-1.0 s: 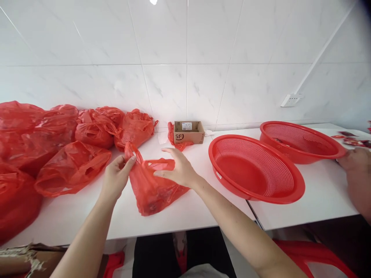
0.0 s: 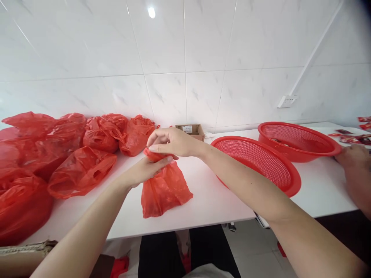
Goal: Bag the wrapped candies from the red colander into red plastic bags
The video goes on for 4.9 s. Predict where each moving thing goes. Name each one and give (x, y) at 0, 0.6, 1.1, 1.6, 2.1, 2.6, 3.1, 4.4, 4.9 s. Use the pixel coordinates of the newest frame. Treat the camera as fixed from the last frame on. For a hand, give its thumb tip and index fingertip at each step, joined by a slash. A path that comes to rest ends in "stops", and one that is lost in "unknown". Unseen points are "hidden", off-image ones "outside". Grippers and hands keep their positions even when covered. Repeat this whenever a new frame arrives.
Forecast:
small filled red plastic bag: (164, 189) (167, 181) (171, 184) (167, 178) (172, 194) (165, 189) (165, 192) hidden hidden
left hand: (173, 158)/(175, 160) (168, 162)/(165, 165) (162, 159)/(168, 154) (144, 175)/(152, 182) (164, 169)/(161, 181) (164, 179)/(160, 181) (161, 186)/(158, 184) unknown
right hand: (154, 150)/(151, 150) (163, 147)/(159, 146) (166, 156)/(168, 162) (176, 144)/(178, 149) (158, 163)/(162, 163) (170, 178)/(169, 176) (175, 190)/(170, 184) (172, 193)/(171, 197) (177, 213)/(178, 215)

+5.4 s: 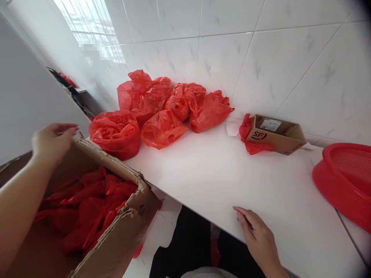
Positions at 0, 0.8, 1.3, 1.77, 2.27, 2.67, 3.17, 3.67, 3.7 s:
red plastic bag holding spare bags: (163, 129) (193, 146) (221, 170) (192, 144) (189, 141) (188, 136) stops
thin red plastic bag: hidden hidden hidden (234, 161) (235, 161) (260, 185) (259, 198) (277, 198) (281, 196)
left hand: (82, 129)/(83, 127) (200, 124)/(199, 125) (216, 173)/(224, 150) (191, 144)/(190, 134) (193, 166)/(194, 161) (226, 167)/(218, 157) (252, 182)/(243, 176) (221, 178)/(214, 167) (217, 176)/(209, 167)
right hand: (240, 216)/(235, 209) (243, 203)/(236, 200) (231, 174)/(224, 168) (283, 187)/(275, 180) (254, 179)/(250, 178) (289, 208)/(287, 208) (277, 207)/(272, 197) (314, 212)/(310, 215) (322, 214)/(316, 215)

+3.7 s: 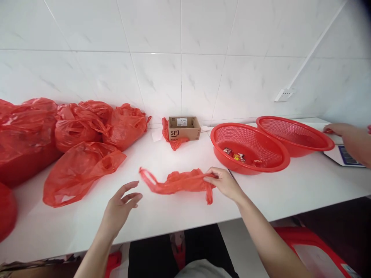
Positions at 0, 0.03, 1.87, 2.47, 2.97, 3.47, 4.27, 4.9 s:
thin red plastic bag: (185, 182) (187, 179) hidden (207, 173) (191, 180) (186, 188) (186, 200) (184, 195)

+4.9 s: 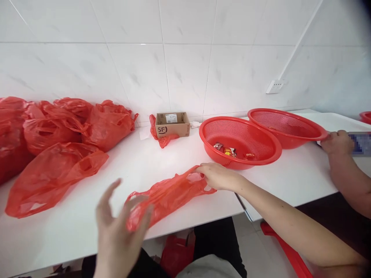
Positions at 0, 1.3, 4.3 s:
thin red plastic bag: (168, 196) (182, 195) (177, 192)
red and yellow wrapped candies: (228, 152) (227, 151) (192, 182)
left hand: (148, 203)/(142, 194) (154, 188)/(156, 174) (153, 207)/(143, 189)
right hand: (209, 178)/(192, 174) (222, 138)/(222, 140) (209, 159)/(209, 158)

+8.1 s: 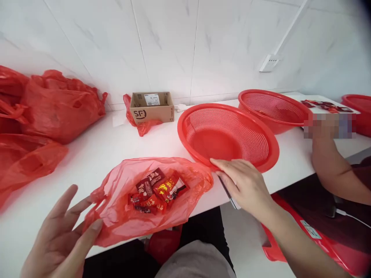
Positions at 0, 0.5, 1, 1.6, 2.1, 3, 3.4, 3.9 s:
thin red plastic bag: hidden (148, 201) (110, 173) (115, 179) (148, 165) (122, 172) (55, 169) (94, 199)
red plastic colander: (227, 138) (226, 128) stops
right hand: (222, 171)/(209, 160) (199, 190)/(199, 169) (168, 101)/(164, 90) (152, 114)/(144, 95) (155, 174)/(148, 164) (143, 110)/(141, 101) (118, 61)/(103, 38) (93, 125)/(73, 109)

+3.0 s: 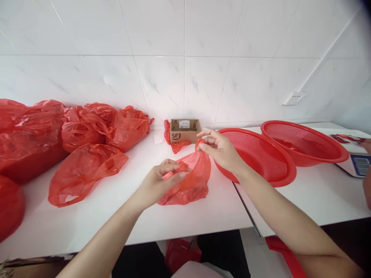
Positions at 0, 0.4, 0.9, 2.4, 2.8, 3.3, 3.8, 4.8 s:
thin red plastic bag: (187, 181) (172, 175) (175, 194) (175, 188) (181, 190) (177, 194) (180, 192) (173, 194)
left hand: (182, 168)/(185, 168) (154, 145)/(154, 126) (176, 142)/(175, 159) (171, 182)/(179, 195) (179, 169)/(174, 177) (170, 164)/(171, 175) (169, 162)/(177, 160) (170, 187)/(163, 183)
right hand: (200, 145)/(198, 138) (202, 127)/(197, 118) (177, 152)/(169, 143) (178, 148)/(180, 154) (163, 155)/(165, 159) (170, 189)/(176, 189) (179, 146)/(176, 156) (176, 176)/(169, 169)

